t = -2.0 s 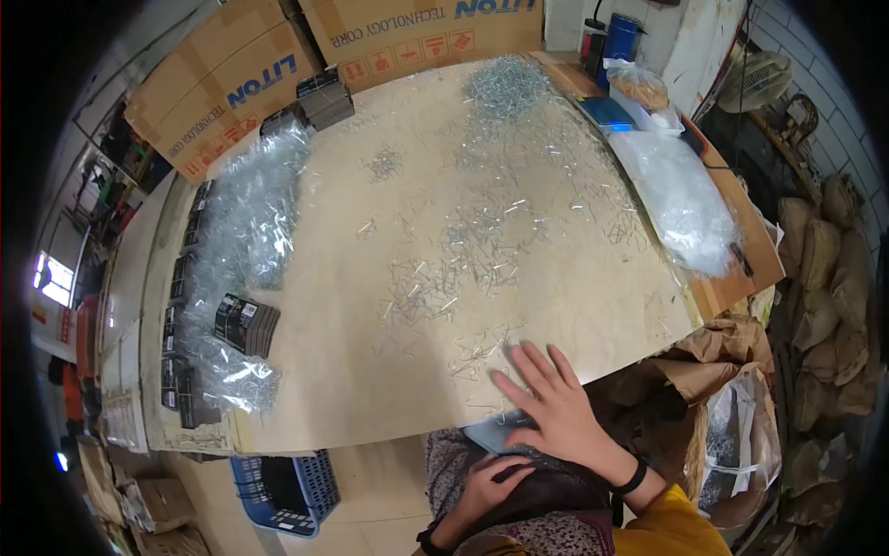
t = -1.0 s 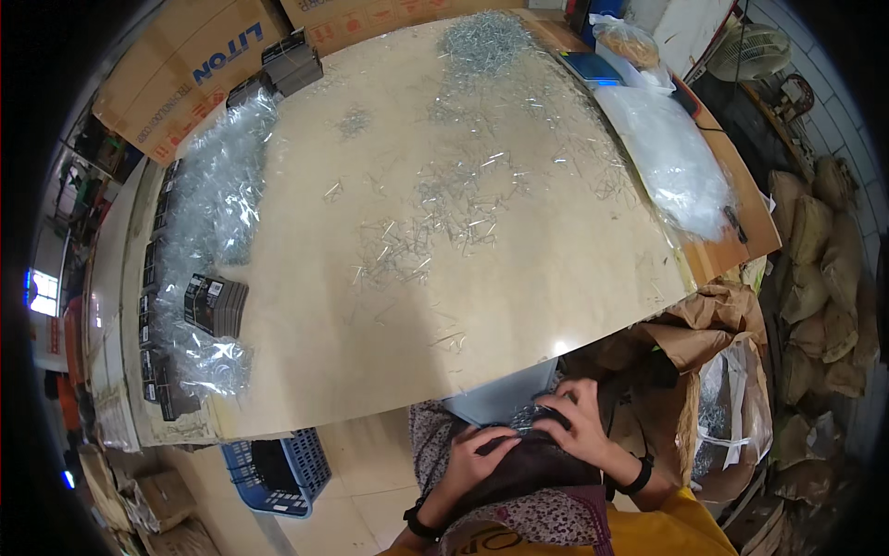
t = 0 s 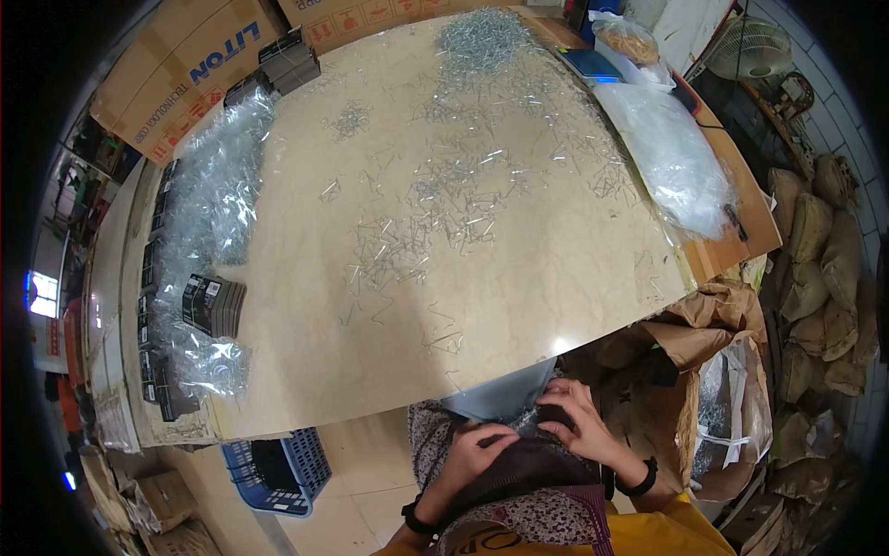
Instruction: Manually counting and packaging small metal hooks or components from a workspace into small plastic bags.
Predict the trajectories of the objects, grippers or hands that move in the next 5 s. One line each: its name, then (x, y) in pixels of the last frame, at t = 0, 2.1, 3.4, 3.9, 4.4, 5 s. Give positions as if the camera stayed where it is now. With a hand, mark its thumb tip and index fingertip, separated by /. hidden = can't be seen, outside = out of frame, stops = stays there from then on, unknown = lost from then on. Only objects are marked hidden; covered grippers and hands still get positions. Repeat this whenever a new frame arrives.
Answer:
small clear plastic bag: (522, 431) (503, 435) (497, 420) (494, 414) (474, 401) (460, 358)
left hand: (515, 440)/(514, 433) (505, 458)/(500, 413) (491, 430)/(493, 408) (482, 424)/(484, 399) (481, 418)/(478, 383) (478, 392)/(423, 319)
right hand: (543, 424)/(540, 400) (531, 442)/(521, 430) (507, 388)/(497, 383) (506, 399)/(485, 376) (504, 381)/(498, 345) (489, 332)/(490, 331)

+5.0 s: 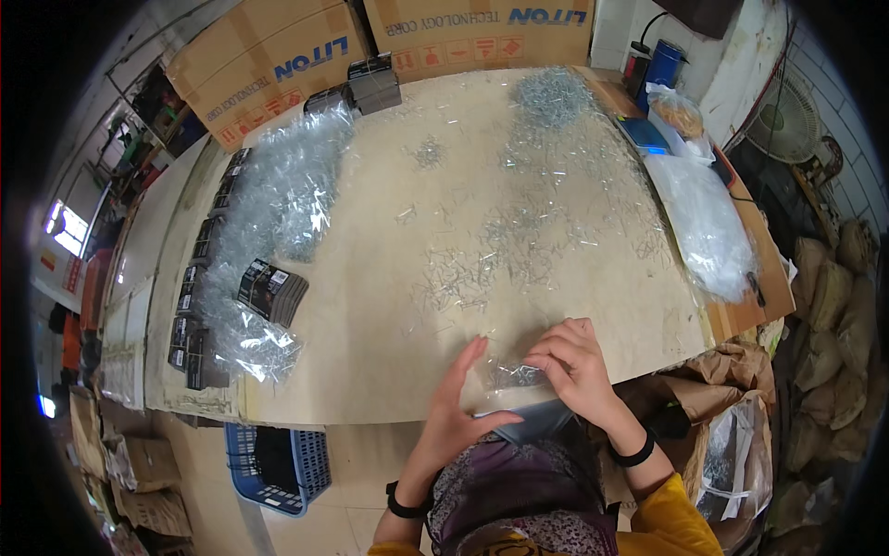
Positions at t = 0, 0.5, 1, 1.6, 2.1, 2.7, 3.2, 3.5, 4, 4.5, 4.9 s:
small clear plastic bag: (511, 377) (460, 353) (463, 362) (270, 360) (279, 357) stops
small clear plastic bag: hidden hidden hidden hidden hidden (729, 280) (564, 424) (553, 450) (547, 468) (531, 469) (530, 467)
bunch of small metal hooks: (520, 239) (547, 247) (535, 316) stops
left hand: (516, 413)/(479, 341) (462, 367)/(435, 321) (447, 369)/(434, 341) (288, 373)/(278, 373) (295, 369)/(258, 359) (444, 403)/(429, 378) (548, 433)/(544, 410) (529, 447)/(536, 440) (525, 455)/(531, 441) (517, 474)/(508, 468) (512, 469)/(515, 461)
right hand: (535, 361)/(535, 360) (512, 285)/(512, 249) (481, 350)/(483, 335) (644, 312)/(644, 300) (719, 280)/(726, 268) (720, 286)/(727, 284) (577, 423)/(580, 414) (556, 447)/(550, 420) (554, 445)/(551, 443) (547, 463)/(553, 455) (559, 418)/(591, 389)

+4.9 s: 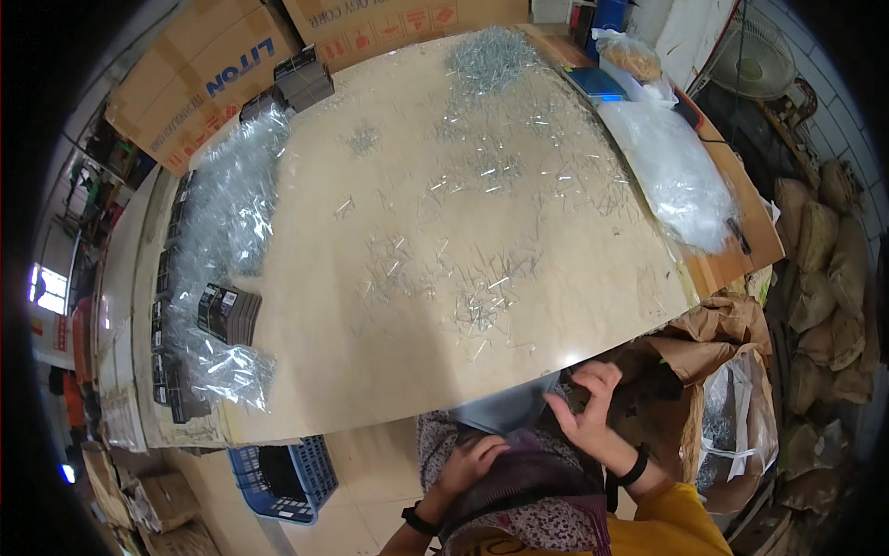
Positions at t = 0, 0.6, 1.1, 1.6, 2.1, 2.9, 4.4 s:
bunch of small metal hooks: (481, 297) (425, 292) (479, 366) (465, 358) (524, 438) (527, 441) hidden
left hand: (501, 452)/(503, 444) (516, 439)/(516, 432) (518, 448)/(516, 440) (517, 452)/(516, 444) (518, 455)/(517, 448) (522, 456)/(523, 450) (522, 458)/(522, 453)
right hand: (538, 398)/(567, 365) (420, 337)/(405, 297) (500, 400)/(495, 351) (453, 380)/(447, 333) (506, 412)/(495, 377) (548, 444)/(538, 435) (542, 444)/(538, 429)

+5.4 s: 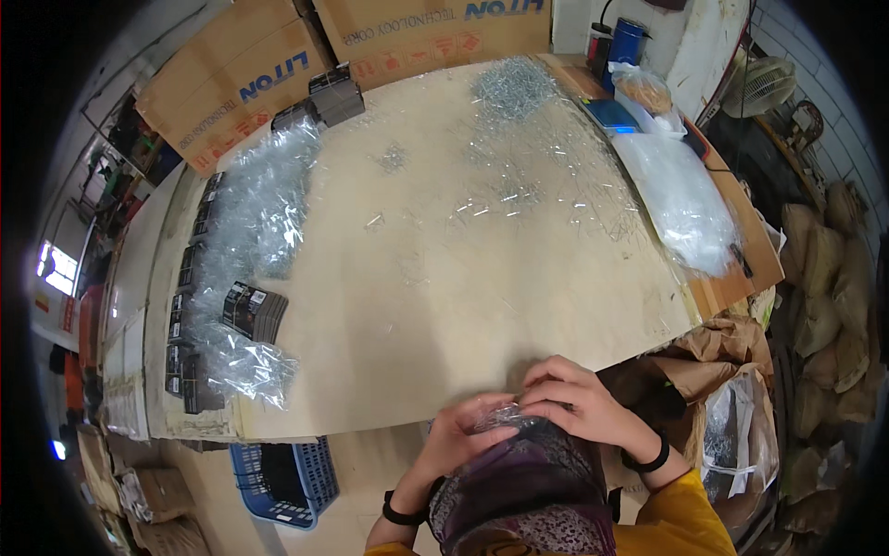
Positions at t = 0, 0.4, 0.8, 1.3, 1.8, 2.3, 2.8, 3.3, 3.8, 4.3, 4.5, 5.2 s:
small clear plastic bag: (506, 418) (504, 410) (488, 382) (489, 393) (492, 397) (484, 384) (304, 368) (265, 370) (277, 376) stops
small clear plastic bag: hidden hidden hidden hidden hidden hidden hidden hidden (702, 259) (555, 412) (538, 445) (538, 480)
bunch of small metal hooks: (513, 196) (513, 196) (513, 196) (513, 196) (513, 196) (513, 196) (536, 181) (518, 242) (501, 244) stops
left hand: (511, 433)/(511, 403) (483, 398)/(498, 391) (461, 371)/(479, 353) (474, 383)/(490, 368) (503, 409)/(500, 379) (458, 372)/(478, 366) (313, 370)/(301, 371) (281, 376)/(237, 370) (362, 397)/(338, 375) (541, 433)/(527, 385) (530, 439)/(518, 420) (523, 479)/(524, 465)
right hand: (531, 417)/(524, 403) (509, 403)/(499, 380) (503, 368)/(499, 359) (497, 395)/(488, 387) (493, 377)/(492, 369) (495, 373)/(492, 366) (539, 187)/(548, 147) (547, 267)/(534, 230) (684, 275)/(687, 270) (577, 409)/(572, 403) (550, 431)/(550, 418) (532, 456)/(542, 460)

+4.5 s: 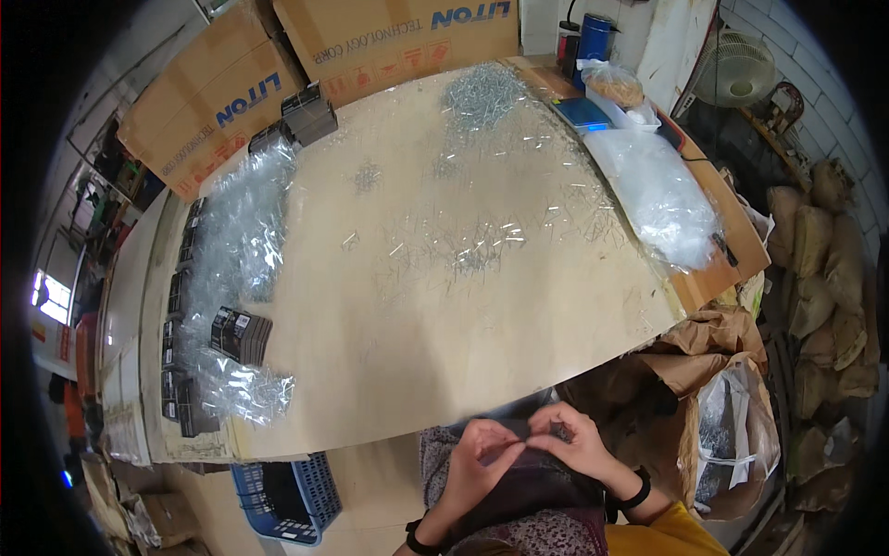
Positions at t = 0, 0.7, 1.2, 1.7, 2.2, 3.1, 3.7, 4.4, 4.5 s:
small clear plastic bag: (525, 452) (530, 485) (522, 466) (520, 462) (521, 463) (524, 466) (528, 462) stops
bunch of small metal hooks: (476, 253) (476, 253) (476, 253) (476, 253) (472, 314) (508, 427) (527, 452) hidden hidden
left hand: (517, 445)/(503, 428) (515, 485)/(516, 471) (504, 470)/(498, 466) (509, 471)/(512, 460) (517, 459)/(515, 452) (520, 475)/(515, 464) stops
right hand: (535, 436)/(535, 424) (523, 461)/(534, 465) (530, 454)/(539, 444) (500, 342)/(514, 294) (477, 343)/(457, 322) (523, 434)/(514, 410) (543, 451)/(543, 430) (544, 459)/(534, 448) (552, 455)/(540, 447)

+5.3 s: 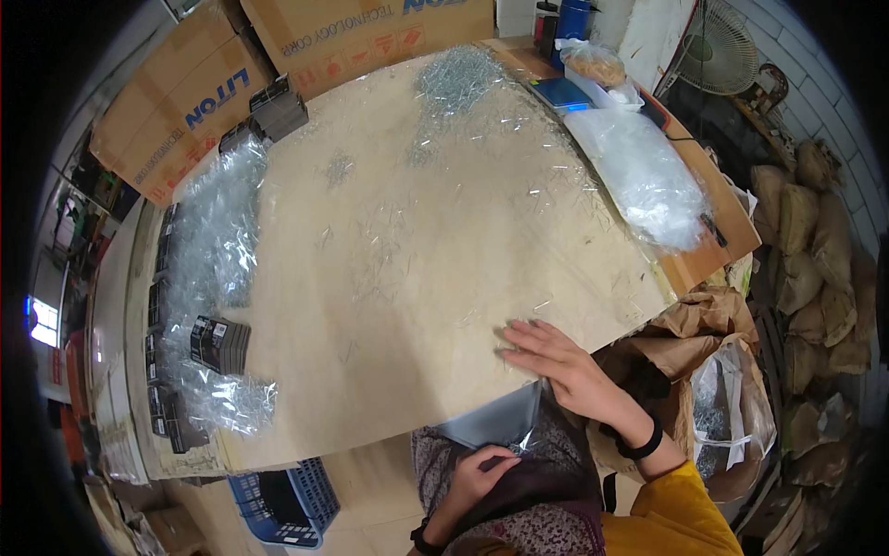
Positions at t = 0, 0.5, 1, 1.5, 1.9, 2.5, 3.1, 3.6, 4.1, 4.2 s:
small clear plastic bag: (525, 450) (528, 459) (521, 455) (520, 454) (515, 459) (457, 352) (458, 366) (461, 355) (464, 368) (516, 349)
left hand: (514, 462)/(512, 458) (518, 466)/(515, 460) (513, 462)/(511, 458) (515, 463)/(514, 458) (510, 485)/(505, 446) (470, 370)/(456, 328) (476, 374)/(458, 333) (461, 362)/(451, 332) (411, 354)/(436, 343) (382, 361)/(410, 336)
right hand: (536, 370)/(509, 340) (538, 440)/(524, 423) (536, 451)/(527, 441) (525, 452)/(521, 436) (534, 465)/(527, 461) (484, 354)/(473, 327) (470, 350)/(471, 340) (472, 347)/(468, 335) (485, 344)/(485, 344) (500, 329)/(501, 328)

